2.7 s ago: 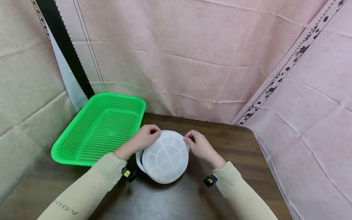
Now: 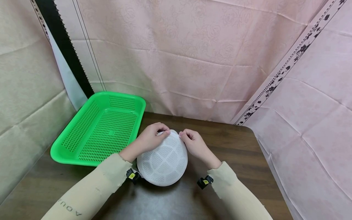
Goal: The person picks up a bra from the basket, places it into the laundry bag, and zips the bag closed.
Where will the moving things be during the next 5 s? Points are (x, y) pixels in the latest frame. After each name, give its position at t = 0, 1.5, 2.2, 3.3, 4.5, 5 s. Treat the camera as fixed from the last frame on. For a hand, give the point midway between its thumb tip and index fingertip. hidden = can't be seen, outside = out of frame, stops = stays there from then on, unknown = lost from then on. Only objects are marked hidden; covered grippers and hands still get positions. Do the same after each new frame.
left hand: (169, 133) (166, 131) (163, 129) (158, 126) (170, 130) (168, 130)

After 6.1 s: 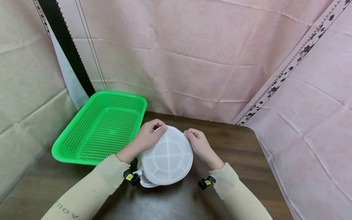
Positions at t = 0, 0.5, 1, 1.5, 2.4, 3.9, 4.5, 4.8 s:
left hand: (165, 128) (163, 127) (163, 127) (161, 126) (159, 125) (156, 122) (156, 126) (159, 122)
right hand: (184, 136) (184, 136) (185, 137) (187, 138) (187, 140) (189, 140) (193, 135) (191, 134)

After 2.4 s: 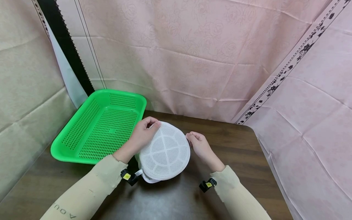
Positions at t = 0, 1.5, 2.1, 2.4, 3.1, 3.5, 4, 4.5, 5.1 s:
white mesh laundry bag: (164, 152) (164, 149) (169, 150) (168, 152) (162, 160) (161, 161) (159, 160) (156, 160) (155, 159)
left hand: (158, 124) (155, 121) (155, 125) (158, 121) (174, 135) (173, 136) (170, 136) (164, 135) (163, 133)
right hand: (187, 139) (189, 139) (193, 134) (191, 133) (180, 137) (177, 139) (175, 141) stops

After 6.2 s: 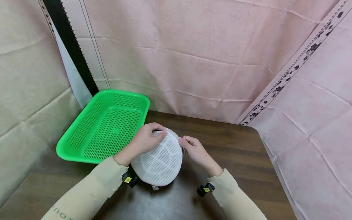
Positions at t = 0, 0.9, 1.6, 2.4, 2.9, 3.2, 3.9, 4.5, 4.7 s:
left hand: (165, 133) (164, 130) (162, 130) (159, 127) (159, 128) (171, 130) (177, 140) stops
right hand: (179, 145) (183, 145) (183, 147) (186, 147) (187, 143) (185, 142) (182, 143) stops

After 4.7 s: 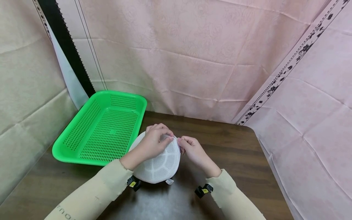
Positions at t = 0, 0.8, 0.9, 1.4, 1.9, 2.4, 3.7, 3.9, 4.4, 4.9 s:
left hand: (172, 138) (169, 136) (169, 135) (168, 134) (166, 132) (164, 131) (159, 129) (158, 129) (155, 128) (154, 127)
right hand: (179, 144) (179, 146) (179, 146) (179, 147) (179, 148) (180, 148) (186, 153) stops

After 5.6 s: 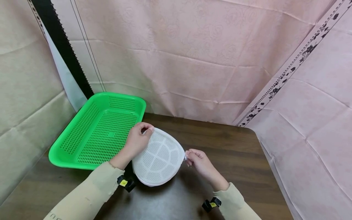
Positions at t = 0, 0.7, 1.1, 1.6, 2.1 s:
white mesh laundry bag: (158, 157) (158, 157) (157, 157) (160, 155) (173, 143)
left hand: (152, 129) (149, 135) (146, 139) (148, 137) (155, 127)
right hand: (186, 158) (183, 153) (181, 151) (180, 150) (193, 134)

